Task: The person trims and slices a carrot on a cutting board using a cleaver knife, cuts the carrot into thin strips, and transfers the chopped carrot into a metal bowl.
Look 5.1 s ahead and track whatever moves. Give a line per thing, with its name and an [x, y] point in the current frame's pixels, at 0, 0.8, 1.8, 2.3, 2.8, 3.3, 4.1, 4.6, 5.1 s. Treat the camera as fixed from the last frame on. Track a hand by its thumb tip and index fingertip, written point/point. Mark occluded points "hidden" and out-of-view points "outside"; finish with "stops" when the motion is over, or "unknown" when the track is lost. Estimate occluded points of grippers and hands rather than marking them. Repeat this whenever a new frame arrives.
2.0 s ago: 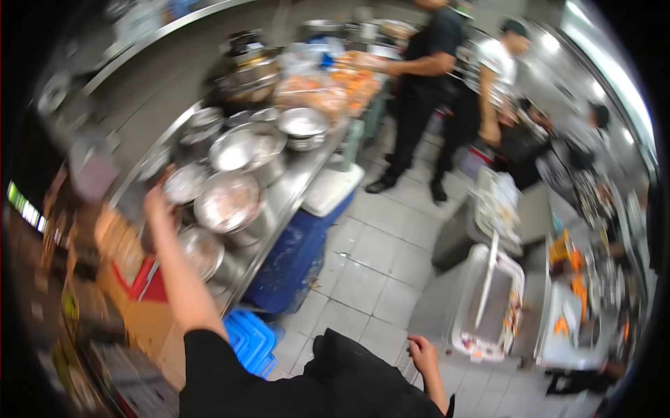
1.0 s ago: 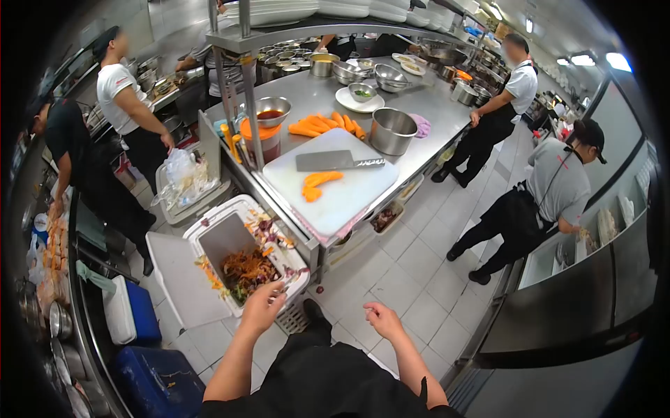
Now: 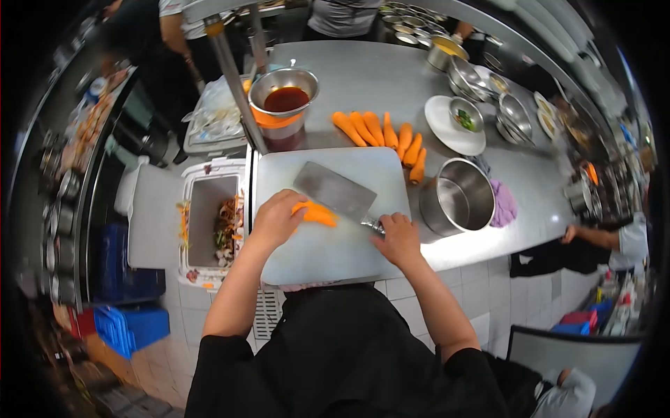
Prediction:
steel cleaver: [343, 196] [337, 187] [320, 201] [314, 197] [317, 197] [316, 187] [310, 191] [316, 198] [315, 200]
right hand: [377, 233]/[385, 218] [357, 213]/[367, 209] [336, 227]/[345, 222] [330, 223]/[340, 217] [334, 226]/[343, 220] [339, 216]/[346, 208] [331, 211]/[336, 207] [341, 224]/[348, 218] [333, 224]/[338, 215]

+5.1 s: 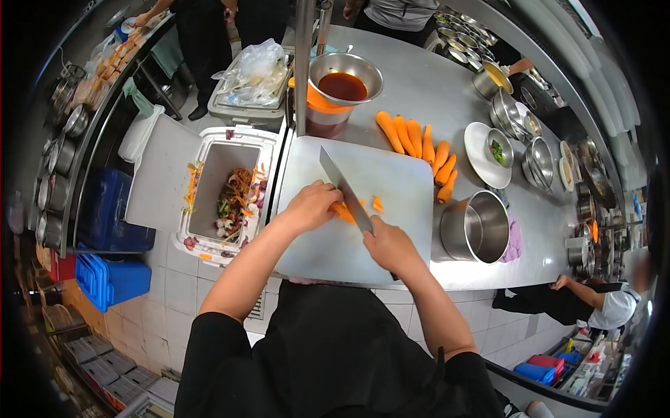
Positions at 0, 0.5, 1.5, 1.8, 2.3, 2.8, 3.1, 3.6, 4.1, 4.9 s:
steel cleaver: [350, 199] [344, 191] [341, 194] [343, 196] [343, 190] [338, 190] [336, 198] [330, 188] stops
left hand: [332, 212]/[337, 200] [332, 212]/[337, 201] [332, 211]/[333, 196] [331, 211]/[332, 197] [331, 211]/[332, 196] [319, 205]/[321, 196] [319, 204]/[322, 197] [318, 203]/[320, 198] stops
right hand: [363, 227]/[369, 219] [356, 221]/[363, 211] [355, 224]/[362, 219] [358, 224]/[363, 219] [359, 220]/[366, 215] [352, 221]/[358, 216] [352, 227]/[359, 222] [352, 221]/[358, 217] [348, 224]/[354, 219] [347, 224]/[354, 221]

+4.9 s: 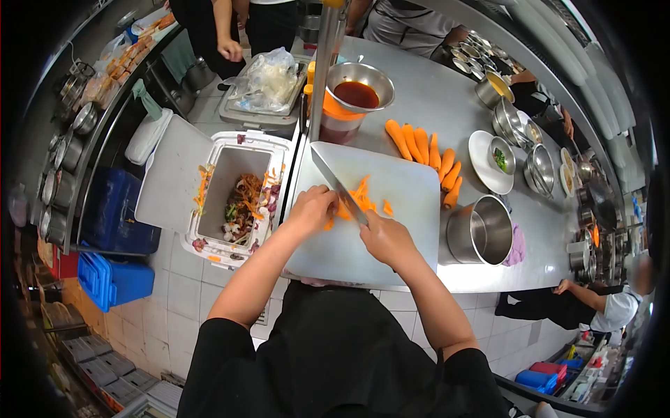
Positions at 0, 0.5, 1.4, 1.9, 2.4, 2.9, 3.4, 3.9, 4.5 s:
steel cleaver: [345, 195] [339, 190] [336, 191] [335, 192] [331, 189] [331, 193] [334, 191] [332, 193] [329, 194]
right hand: [360, 226]/[366, 223] [356, 220]/[361, 217] [350, 222]/[356, 219] [353, 224]/[359, 220] [351, 220]/[358, 218] [350, 221]/[356, 217] stops

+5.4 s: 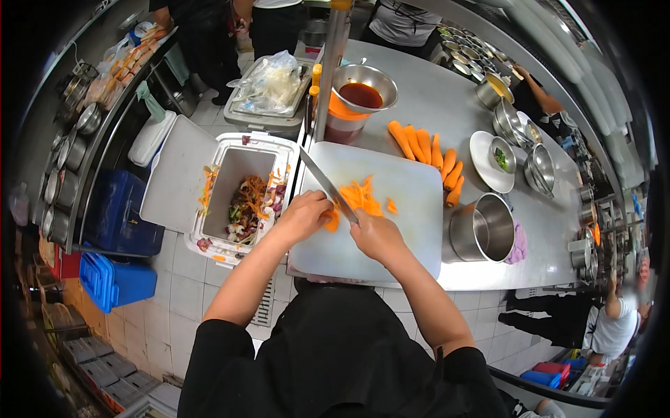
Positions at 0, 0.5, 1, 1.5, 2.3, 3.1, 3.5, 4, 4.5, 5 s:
steel cleaver: [335, 193] [331, 194] [329, 196] [326, 199] [329, 196] [324, 197] stops

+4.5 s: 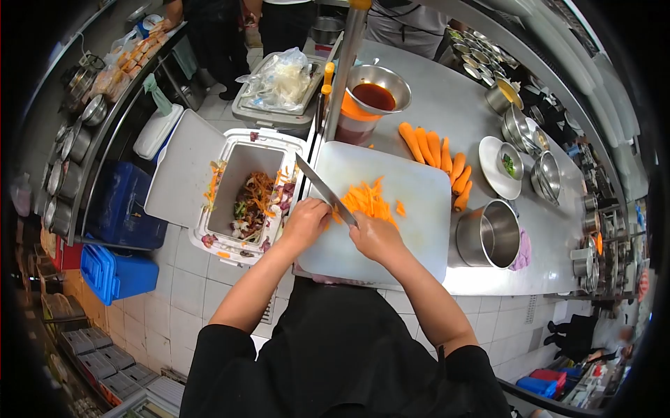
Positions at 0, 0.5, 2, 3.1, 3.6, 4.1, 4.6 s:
steel cleaver: [332, 196] [331, 199] [335, 198] [370, 190] [386, 200] [360, 237] [416, 247]
cut carrot pieces: [364, 203] [365, 206] [364, 202] [377, 209] [374, 209] [380, 213] [368, 207]
left hand: [327, 214]/[328, 209] [327, 214]/[328, 210] [328, 216]/[332, 213] [368, 207]/[365, 200] [345, 176]/[339, 170] [387, 217]/[389, 186] [351, 184]/[345, 164]
right hand: [353, 227]/[358, 222] [351, 227]/[356, 222] [350, 226]/[357, 220] [372, 229]/[374, 229] [403, 243]/[407, 238] [389, 260]/[393, 249] [428, 286]/[428, 286]

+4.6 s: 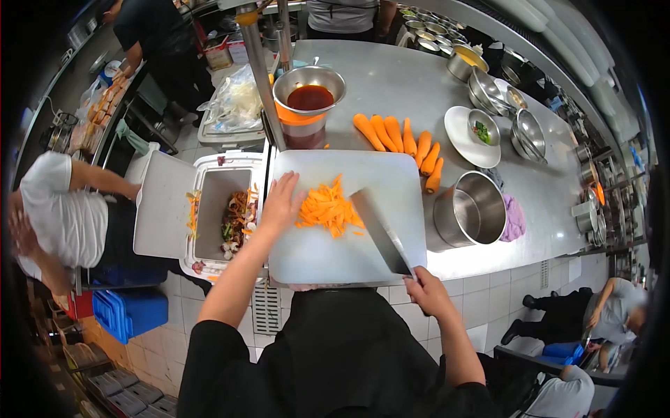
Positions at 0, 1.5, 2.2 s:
steel cleaver: [385, 240] [460, 221] [511, 222]
cut carrot pieces: [329, 209] [469, 187] [467, 200]
left hand: [306, 190]/[298, 171] [476, 186]/[475, 170] [498, 208]/[496, 193]
right hand: [404, 279]/[406, 278] [448, 251]/[447, 252] [503, 242]/[498, 246]

